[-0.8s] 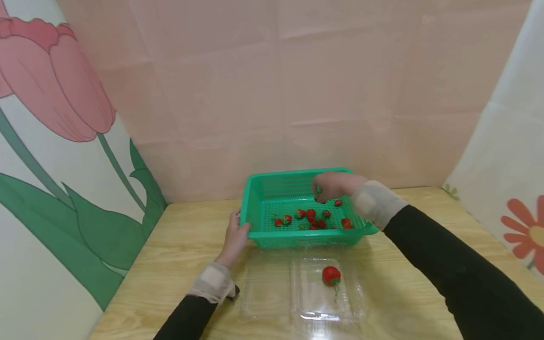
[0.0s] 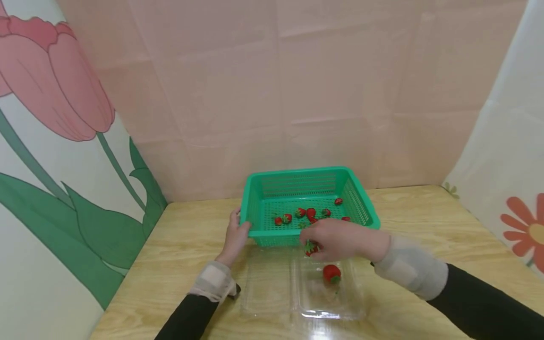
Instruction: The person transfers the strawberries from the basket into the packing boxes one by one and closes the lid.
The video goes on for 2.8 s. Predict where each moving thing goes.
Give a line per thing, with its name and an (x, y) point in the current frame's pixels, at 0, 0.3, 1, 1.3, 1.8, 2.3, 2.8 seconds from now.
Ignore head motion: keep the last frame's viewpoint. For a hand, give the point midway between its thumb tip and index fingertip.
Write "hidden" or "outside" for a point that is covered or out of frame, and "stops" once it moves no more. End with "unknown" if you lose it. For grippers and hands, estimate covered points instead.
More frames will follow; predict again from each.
medium strawberry with green leaves: hidden (312, 266) (314, 273) stops

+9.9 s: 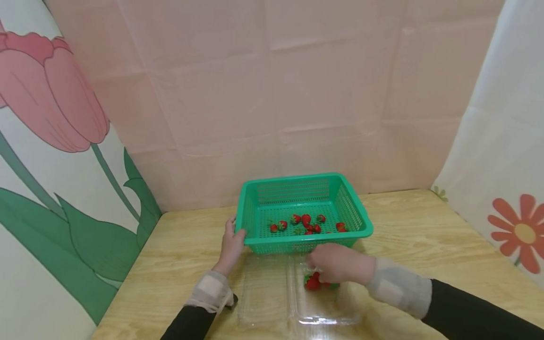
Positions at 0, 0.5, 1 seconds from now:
right hand: (334, 275) (337, 251) (348, 220)

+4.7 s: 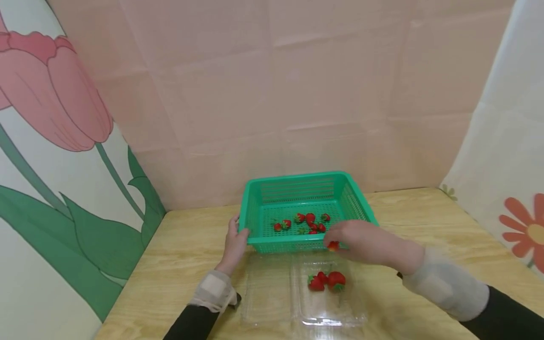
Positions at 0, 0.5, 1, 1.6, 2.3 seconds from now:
small orange-red strawberry: (333, 246) (330, 291) (331, 300) (332, 301) (339, 306)
right hand: (346, 253) (344, 294) (348, 304) (349, 303) (352, 297)

